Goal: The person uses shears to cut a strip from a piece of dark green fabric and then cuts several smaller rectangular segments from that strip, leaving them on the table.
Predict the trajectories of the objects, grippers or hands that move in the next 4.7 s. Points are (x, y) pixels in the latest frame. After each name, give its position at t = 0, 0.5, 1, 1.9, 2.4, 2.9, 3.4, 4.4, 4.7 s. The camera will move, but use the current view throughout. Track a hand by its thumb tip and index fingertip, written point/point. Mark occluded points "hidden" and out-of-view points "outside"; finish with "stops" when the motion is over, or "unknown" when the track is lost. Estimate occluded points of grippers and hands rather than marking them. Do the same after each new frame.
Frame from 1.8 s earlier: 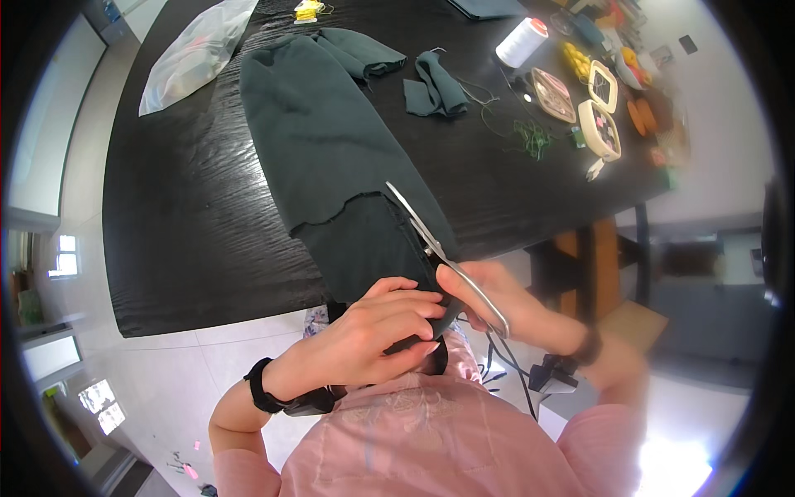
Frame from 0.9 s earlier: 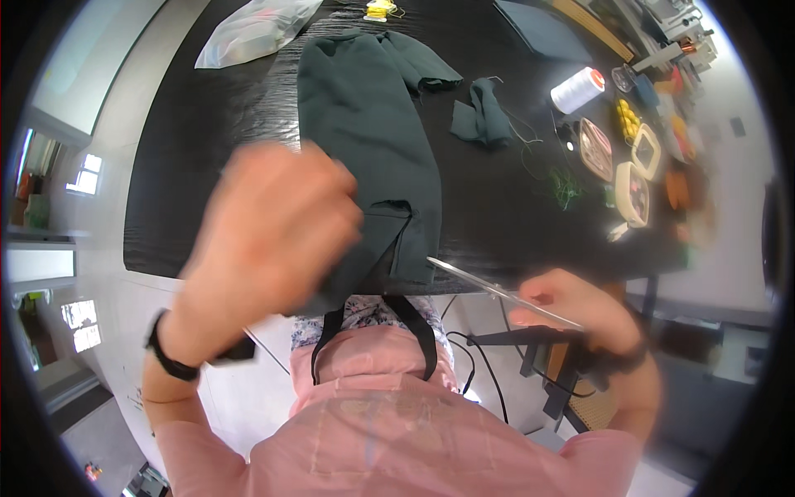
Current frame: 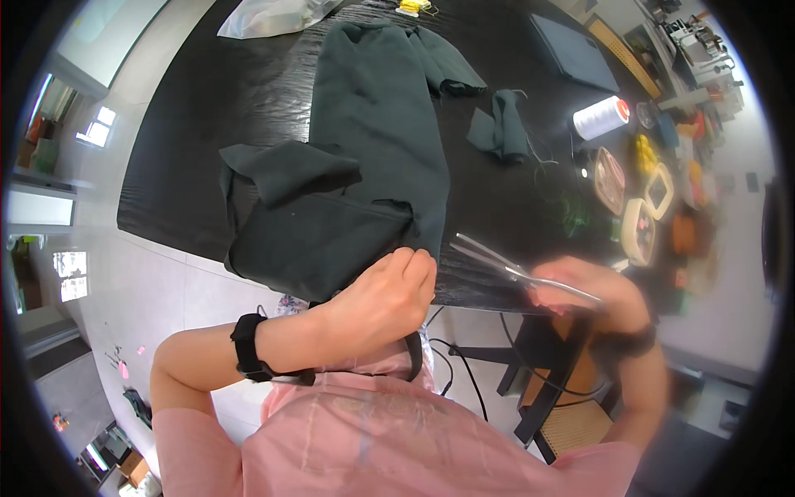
silver metal shears: (515, 272) (522, 266) (505, 222) (492, 243) (491, 240) (496, 244) (495, 262) (444, 249) (428, 248)
large dark green fabric: (366, 174) (370, 171) (364, 155) (365, 174) (366, 178) (365, 178) (355, 181) (343, 180) (337, 185)
left hand: (399, 301)/(420, 268) (408, 295)/(431, 258) (433, 319)/(451, 291) (422, 331)/(446, 300) (418, 336)/(434, 308) (396, 334)/(419, 313) (400, 340)/(426, 321) (375, 342)/(391, 323) (368, 340)/(380, 322)
right hand: (535, 290)/(549, 307) (545, 297)/(536, 298) (539, 228)/(533, 258) (519, 265)/(538, 254) (514, 261)/(544, 256) (525, 270)/(552, 266) (523, 275)/(531, 283) (466, 284)/(487, 278) (446, 285)/(472, 282)

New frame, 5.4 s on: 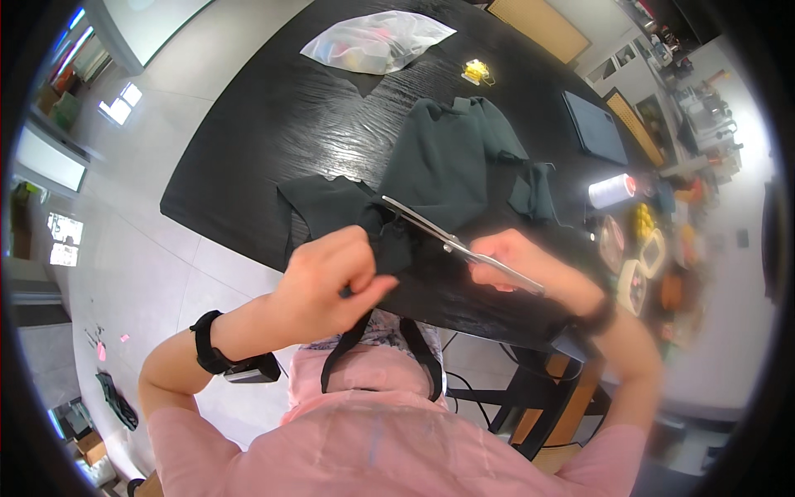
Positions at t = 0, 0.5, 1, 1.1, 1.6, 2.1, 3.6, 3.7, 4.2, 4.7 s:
silver metal shears: (452, 242) (446, 246) (429, 232) (422, 220) (406, 120) (506, 237) (509, 325) (520, 324) (521, 328) (520, 337)
large dark green fabric: (404, 193) (394, 194) (392, 189) (391, 182) (365, 139) stops
small dark green fabric rectangle: hidden hidden hidden hidden hidden (409, 235) (490, 282) (487, 283) (479, 294) (479, 301)
left hand: (384, 291)/(363, 290) (332, 243)/(331, 207) (342, 261)/(351, 244) (343, 251)/(352, 234) (327, 156)/(334, 154) (418, 214)/(422, 227) (502, 281)/(506, 282) (501, 283)/(504, 283) (487, 304)/(497, 297) (488, 310)/(491, 306)
right hand: (464, 274)/(482, 283) (459, 278)/(484, 283) (444, 265)/(475, 275) (434, 252)/(469, 266) (408, 129)/(433, 175) (497, 283)/(520, 276) (490, 356)/(516, 357) (496, 357)/(524, 354) (526, 360)/(545, 342) (530, 364)/(548, 359)

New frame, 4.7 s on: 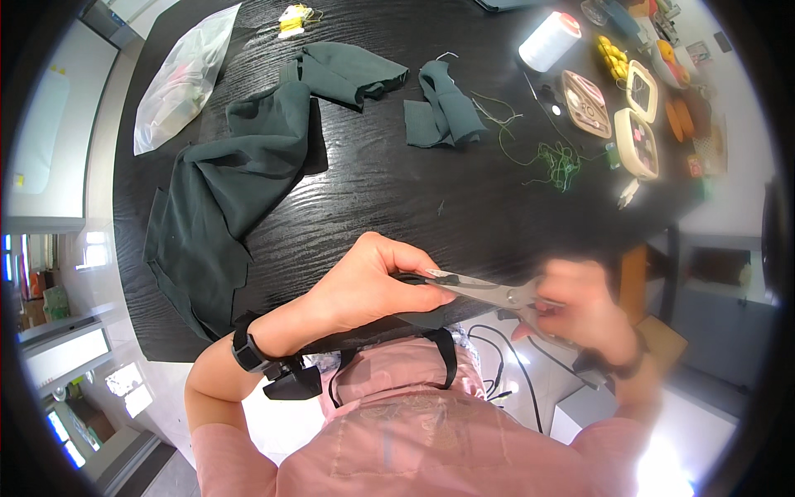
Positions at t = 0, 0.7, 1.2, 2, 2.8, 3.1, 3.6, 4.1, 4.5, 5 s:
silver metal shears: (509, 297) (499, 293) (514, 209) (514, 194) stops
small dark green fabric rectangle: (425, 296) (422, 291) (421, 283) (427, 261) (460, 268) (460, 263) (439, 219) (440, 245) (438, 247) (446, 239)
left hand: (441, 303)/(445, 292) (447, 306)/(453, 292) (434, 277)/(451, 240) (427, 251)/(420, 153) (448, 264)/(449, 264) (455, 272)/(463, 265) (432, 235)/(442, 222) (432, 234)/(444, 221) (426, 226)/(448, 230) (450, 258)/(455, 243)
right hand: (538, 318)/(556, 308) (523, 318)/(548, 299) (537, 238)/(550, 227) (509, 237)/(514, 216) (482, 253)/(480, 233) (479, 251)/(478, 235) (552, 205)/(543, 184) (462, 240)/(457, 219) (479, 253)/(451, 245) (466, 239)/(467, 225)

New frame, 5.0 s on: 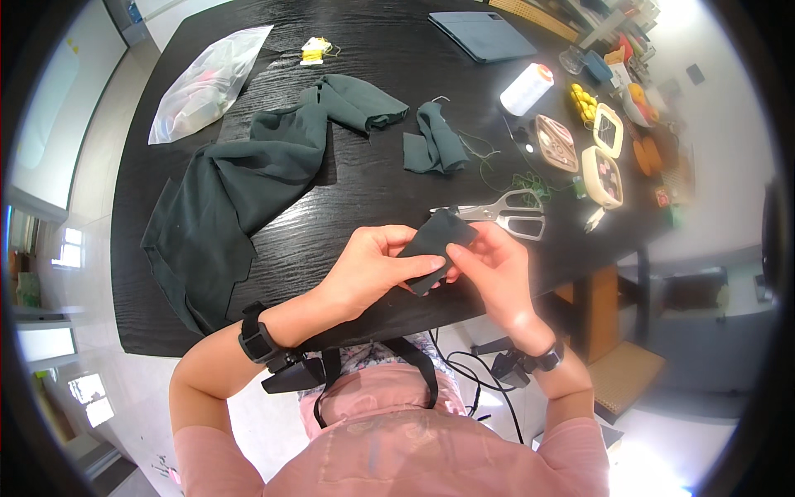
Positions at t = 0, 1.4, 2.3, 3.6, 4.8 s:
silver metal shears: (492, 212) (482, 298) (476, 305) (477, 309) (499, 223)
small dark green fabric rectangle: (435, 248) (431, 246) (422, 263) (438, 285) (396, 227)
left hand: (439, 263)/(442, 252) (429, 258)/(431, 232) (432, 279)/(426, 222) (443, 284)/(422, 284) (416, 240)/(403, 231)
right hand: (451, 248)/(452, 237) (493, 340)/(494, 328) (480, 346)/(491, 345) (476, 350)/(483, 350) (518, 245)/(524, 231)

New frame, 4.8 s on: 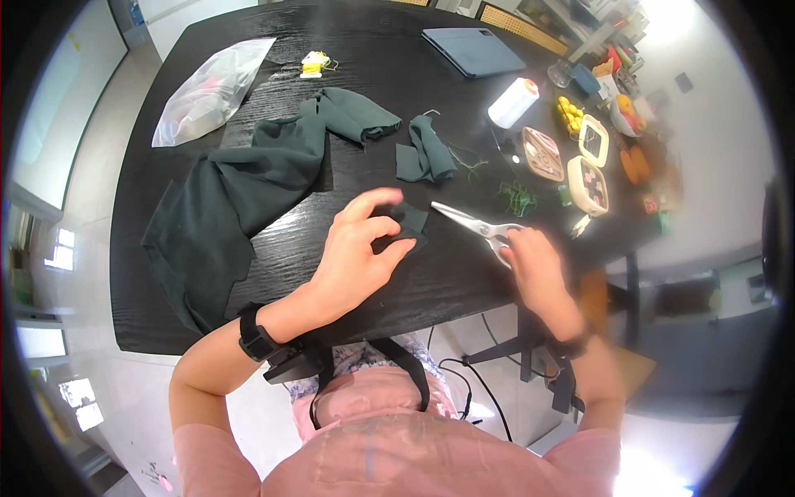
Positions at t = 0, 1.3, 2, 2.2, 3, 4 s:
small dark green garment piece: (358, 116) (358, 116) (335, 107) (349, 105) (356, 276) (351, 284)
small dark green fabric rectangle: (388, 231) (412, 294) (258, 195) (244, 185) (298, 269) (325, 258)
left hand: (406, 244)/(395, 235) (406, 306)/(400, 304) (252, 194)/(242, 195) (239, 187)/(234, 190) (303, 279)/(302, 269) (307, 249)/(331, 243)
right hand: (505, 250)/(510, 237) (431, 307)/(437, 295) (368, 120)/(366, 117) (378, 88)/(372, 97) (414, 229)/(424, 209) (391, 309)/(398, 287)

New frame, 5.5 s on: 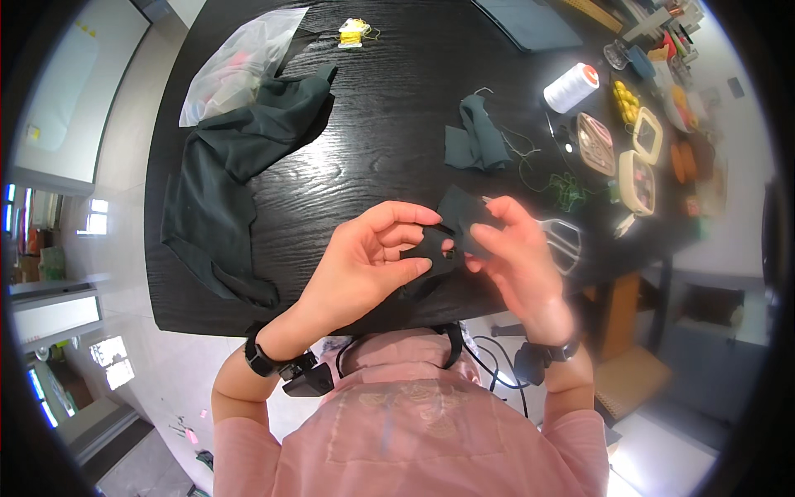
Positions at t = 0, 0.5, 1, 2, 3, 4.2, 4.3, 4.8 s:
small dark green garment piece: (425, 273) (447, 263) (445, 244) (442, 240) (439, 237) (378, 194) (378, 195) (377, 187)
small dark green fabric rectangle: (432, 246) (461, 228) (449, 200) (442, 194) (448, 198) (383, 149) (383, 150) (386, 155)
small dark green fabric rectangle: (465, 217) (495, 221) (484, 215) (483, 194) (479, 204) (417, 161) (419, 163) (431, 174)
left hand: (426, 261)/(437, 219) (450, 245)/(457, 211) (441, 215)/(445, 181) (444, 221)/(444, 171) (453, 223)/(451, 175) (384, 180)/(380, 119) (383, 178)/(378, 121) (374, 172)/(372, 126)
right hand: (479, 226)/(481, 215) (493, 223)/(506, 209) (493, 202)/(477, 177) (488, 203)/(484, 201) (480, 209)/(476, 208) (428, 144)/(417, 160) (428, 147)/(419, 160) (434, 161)/(426, 153)

